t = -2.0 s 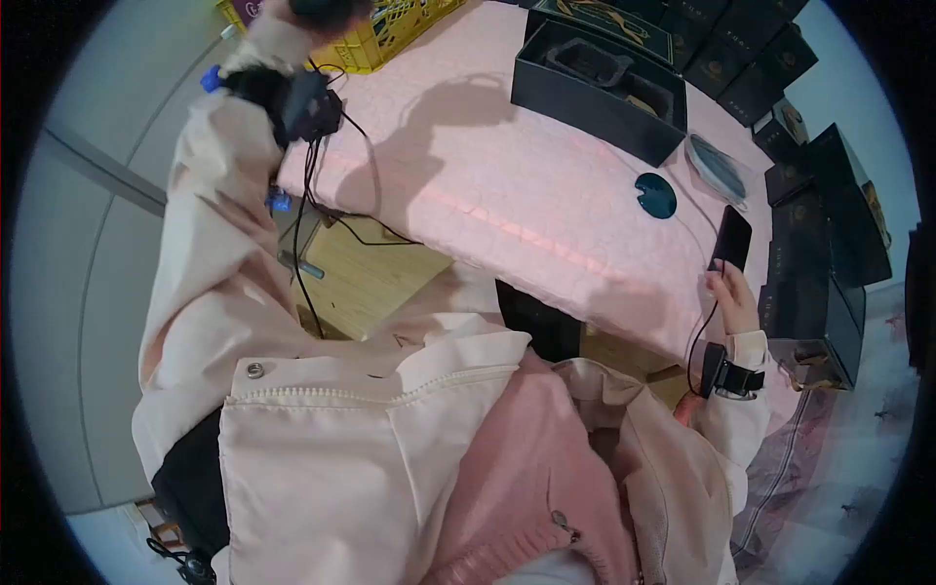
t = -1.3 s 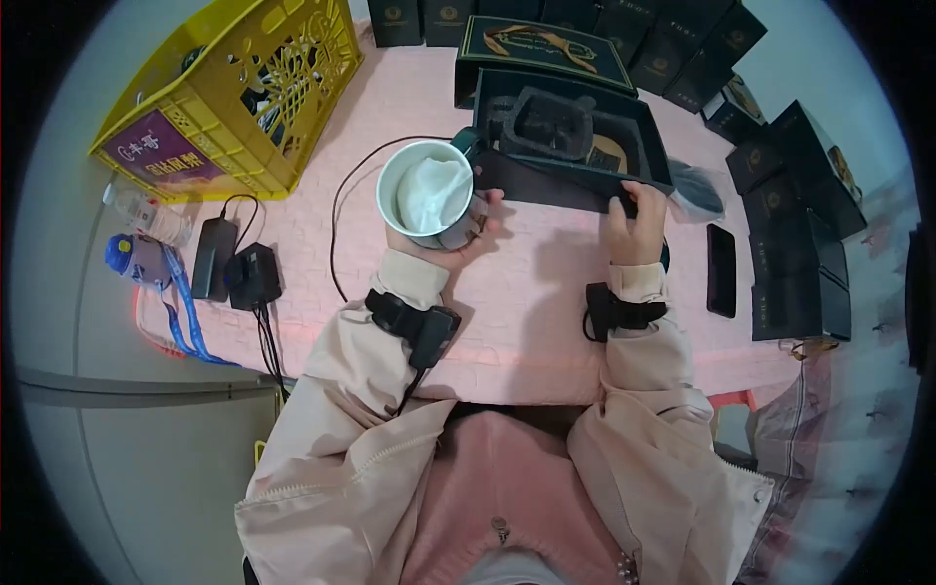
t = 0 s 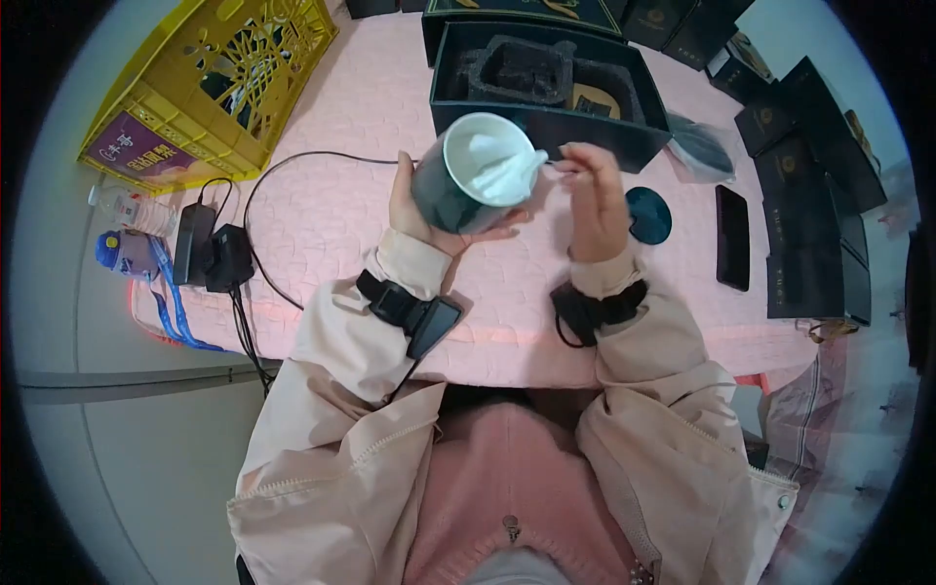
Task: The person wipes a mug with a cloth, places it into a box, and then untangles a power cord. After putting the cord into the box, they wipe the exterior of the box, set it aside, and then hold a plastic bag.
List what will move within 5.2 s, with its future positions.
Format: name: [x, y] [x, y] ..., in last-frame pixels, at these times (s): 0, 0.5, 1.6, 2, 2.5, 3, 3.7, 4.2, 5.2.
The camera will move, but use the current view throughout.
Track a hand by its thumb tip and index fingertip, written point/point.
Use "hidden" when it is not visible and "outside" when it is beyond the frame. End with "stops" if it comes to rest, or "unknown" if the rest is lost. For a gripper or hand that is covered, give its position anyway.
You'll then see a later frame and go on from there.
dark green mug: [471, 174] [462, 173] [511, 221] [478, 192] [487, 192] stops
white wiping cloth: [502, 167] [502, 167] [544, 269] [554, 202] [576, 197] [547, 174] [545, 215] [557, 218] [548, 218]
left hand: [412, 155]/[487, 152] [409, 153]/[474, 145] [476, 177]/[502, 174] [429, 159]/[461, 154] [431, 159]/[464, 154] [435, 160]/[470, 159] [437, 161]/[470, 161] [439, 159]/[472, 160] [453, 166]/[470, 151]
right hand: [590, 164]/[582, 145] [590, 171]/[572, 158] [510, 257]/[492, 236] [578, 202]/[548, 180] [596, 189]/[597, 167] [530, 230]/[518, 198] [542, 227]/[523, 201] [571, 205]/[547, 182] [558, 218]/[555, 180]

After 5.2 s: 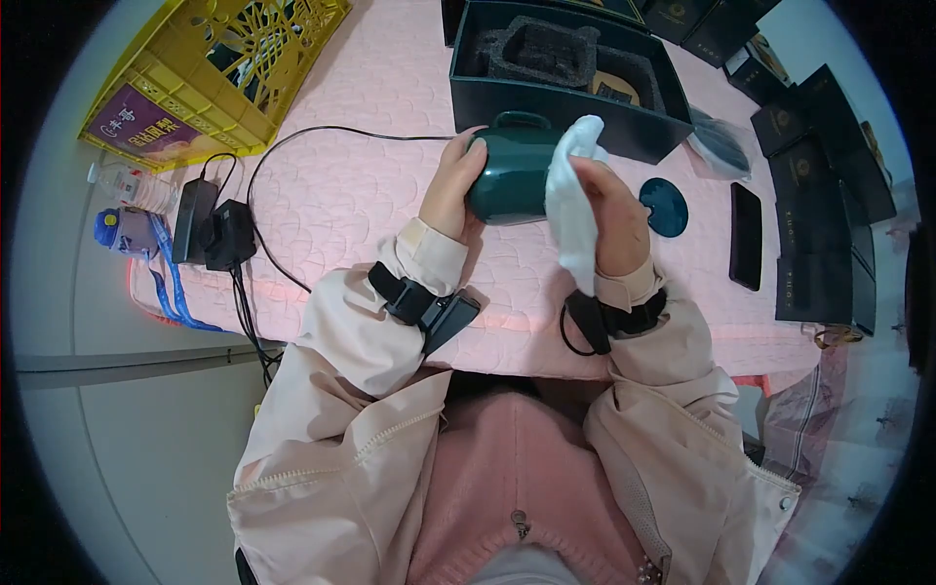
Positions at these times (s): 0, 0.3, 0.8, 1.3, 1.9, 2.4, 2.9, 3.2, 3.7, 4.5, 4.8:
dark green mug: [513, 174] [517, 172] [536, 169] [531, 171] [536, 163] [534, 162] [531, 184] [522, 186] [525, 172] [542, 162] [532, 171]
white wiping cloth: [572, 202] [546, 227] [571, 205] [562, 202] [569, 219] [551, 204] [574, 207] [561, 228] [537, 217] [538, 221] [580, 180]
left hand: [475, 143]/[490, 130] [480, 144]/[493, 131] [491, 155]/[496, 143] [504, 156]/[524, 160] [489, 148]/[515, 145] [544, 216]/[535, 155] [534, 203]/[539, 149] [484, 143]/[506, 144] [521, 185]/[522, 146] [517, 179]/[498, 122] [527, 215]/[522, 129]
right hand: [581, 203]/[578, 164] [568, 196]/[572, 155] [597, 177]/[582, 163] [574, 184]/[581, 148] [583, 187]/[598, 134] [585, 181]/[574, 165] [589, 174]/[567, 168] [588, 183]/[571, 170] [572, 190]/[552, 181] [575, 196]/[557, 178] [598, 172]/[576, 160]

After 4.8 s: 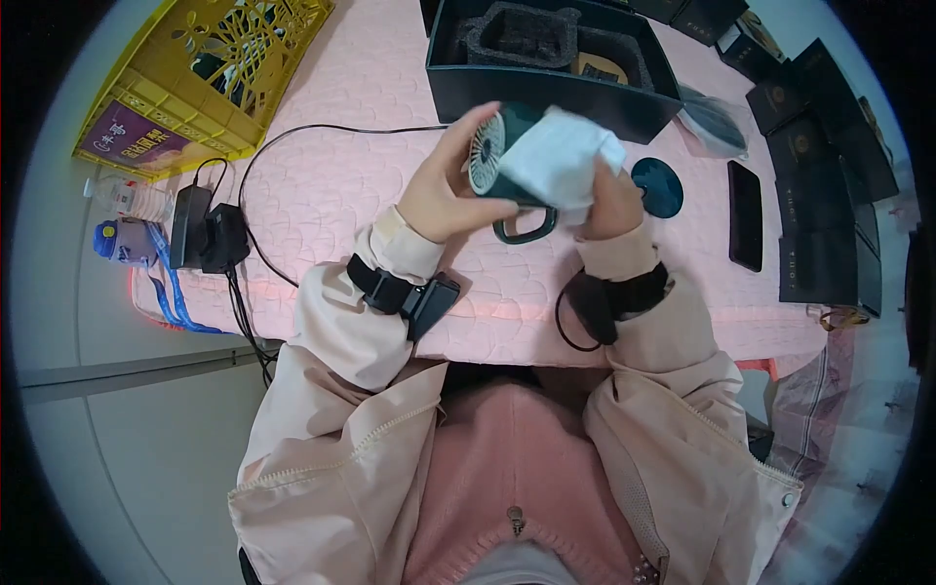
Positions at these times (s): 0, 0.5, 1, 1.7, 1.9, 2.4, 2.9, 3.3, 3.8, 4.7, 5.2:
dark green mug: [512, 155] [536, 132] [519, 143] [501, 152] [475, 143] [477, 172] [493, 181] [449, 148] [426, 138] [361, 111] [411, 132]
white wiping cloth: [563, 161] [543, 173] [521, 198] [502, 217] [549, 159] [630, 196] [604, 190] [550, 171] [512, 209] stops
gray foam frame: [525, 37] [525, 37] [525, 37] [525, 37] [525, 37] [525, 37] [525, 37] [525, 37] [525, 37] [499, 210] [537, 220]
left hand: [508, 199]/[498, 112] [452, 131]/[494, 129] [483, 146]/[490, 118] [462, 137]/[465, 108] [407, 118]/[461, 111] [423, 135]/[479, 137] [444, 137]/[490, 152] [413, 132]/[475, 133] [388, 128]/[450, 112] [342, 119]/[396, 88] [368, 115]/[429, 100]
right hand: [581, 153]/[560, 142] [589, 163]/[571, 148] [555, 188]/[541, 174] [547, 196]/[535, 177] [562, 171]/[562, 147] [611, 179]/[621, 117] [597, 167]/[581, 138] [570, 166]/[568, 136] [597, 136]/[590, 105] [561, 217]/[563, 215] [489, 125]/[483, 96]

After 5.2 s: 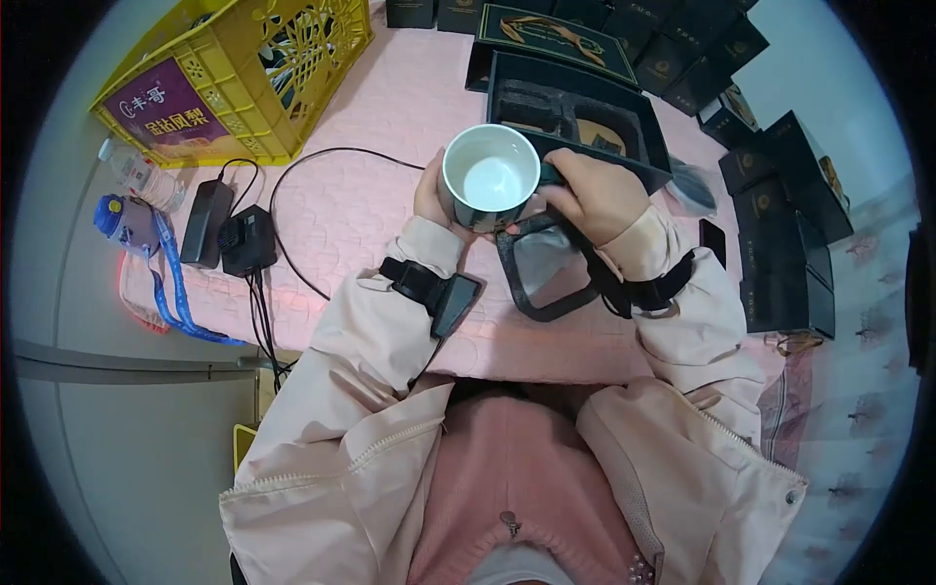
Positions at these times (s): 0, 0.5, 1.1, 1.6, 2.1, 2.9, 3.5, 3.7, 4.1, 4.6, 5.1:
dark green mug: [490, 178] [602, 93] [533, 119] [526, 117] [520, 115] [538, 167] stops
gray foam frame: [550, 265] [550, 265] [550, 265] [550, 265] [550, 265] [558, 281] [549, 128] [545, 130] [537, 131] stops
left hand: [438, 154]/[487, 151] [454, 156]/[491, 162] [454, 160]/[482, 164] [455, 159]/[482, 163] [456, 161]/[484, 164] [455, 161]/[475, 169] stops
right hand: [551, 185]/[548, 162] [640, 79]/[638, 62] [569, 121]/[560, 126] [564, 128]/[559, 120] [539, 152]/[540, 109] [604, 267]/[609, 256] [597, 119]/[599, 93] [591, 130]/[591, 106] [578, 126]/[580, 107] [525, 125]/[523, 89] [528, 141]/[524, 100]

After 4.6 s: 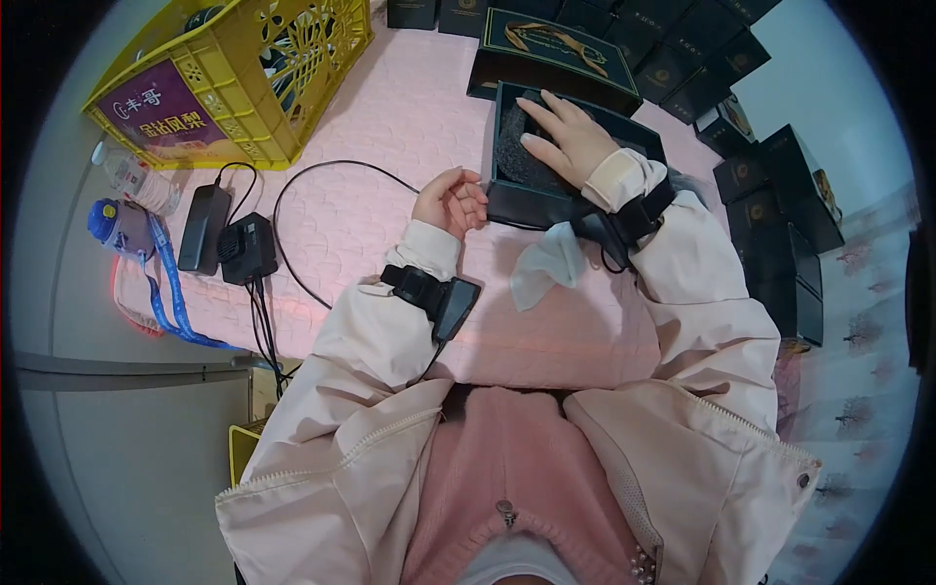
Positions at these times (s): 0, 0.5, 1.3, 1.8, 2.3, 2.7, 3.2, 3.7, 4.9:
open dark green gift box: [572, 159] [572, 159] [572, 159] [592, 197] [592, 196] [582, 184] [545, 182] [540, 184] [566, 193]
gray foam frame: [534, 148] [535, 150] [541, 181] stops
round teal mug lid: hidden hidden hidden [641, 263] [641, 268] [712, 229] hidden hidden hidden
left hand: [452, 170]/[473, 179] [458, 171]/[478, 178] [458, 172]/[476, 181] [504, 184]/[488, 153] stops
right hand: [529, 140]/[528, 102] [532, 155]/[528, 113] [576, 197]/[564, 154] [645, 273]/[656, 247] [650, 292]/[658, 255] [727, 238]/[730, 225] [534, 116]/[535, 107] [529, 127]/[524, 120] [615, 230]/[600, 209]

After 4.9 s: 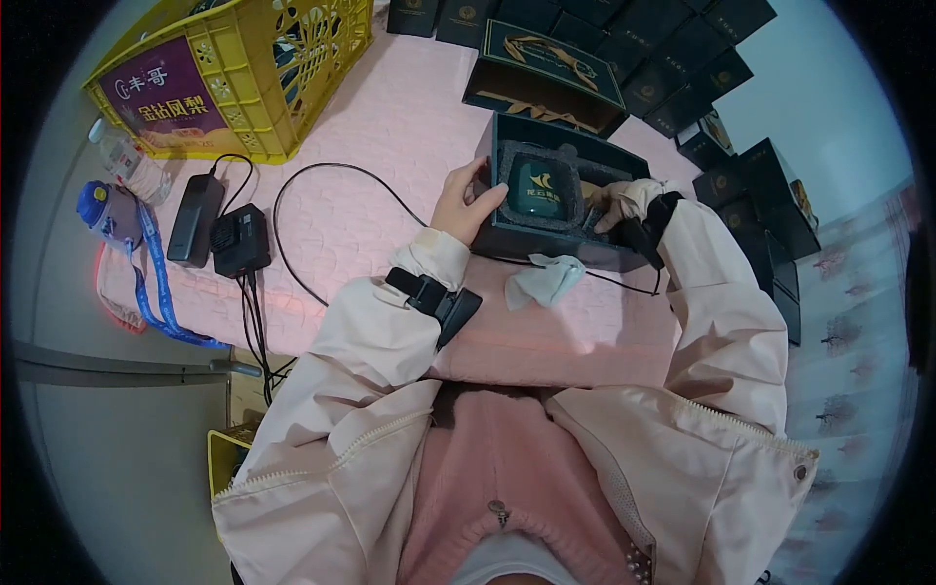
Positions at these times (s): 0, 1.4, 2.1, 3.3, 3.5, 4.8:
open dark green gift box: [562, 196] [550, 196] [573, 147] [580, 141] [582, 142] [548, 255]
plastic bag with dark green warmer pad: [670, 206] [670, 206] [670, 206] [653, 194] [688, 173] [624, 208]
left hand: [500, 191]/[482, 161] [500, 191]/[486, 165] [479, 181]/[472, 163] [482, 182]/[488, 178] [568, 157]/[573, 138] [629, 122]/[638, 133]
right hand: [602, 234]/[587, 215] [545, 161]/[529, 133] [562, 157]/[576, 148] [666, 204]/[656, 206] [689, 173]/[679, 179] [655, 194]/[647, 168]

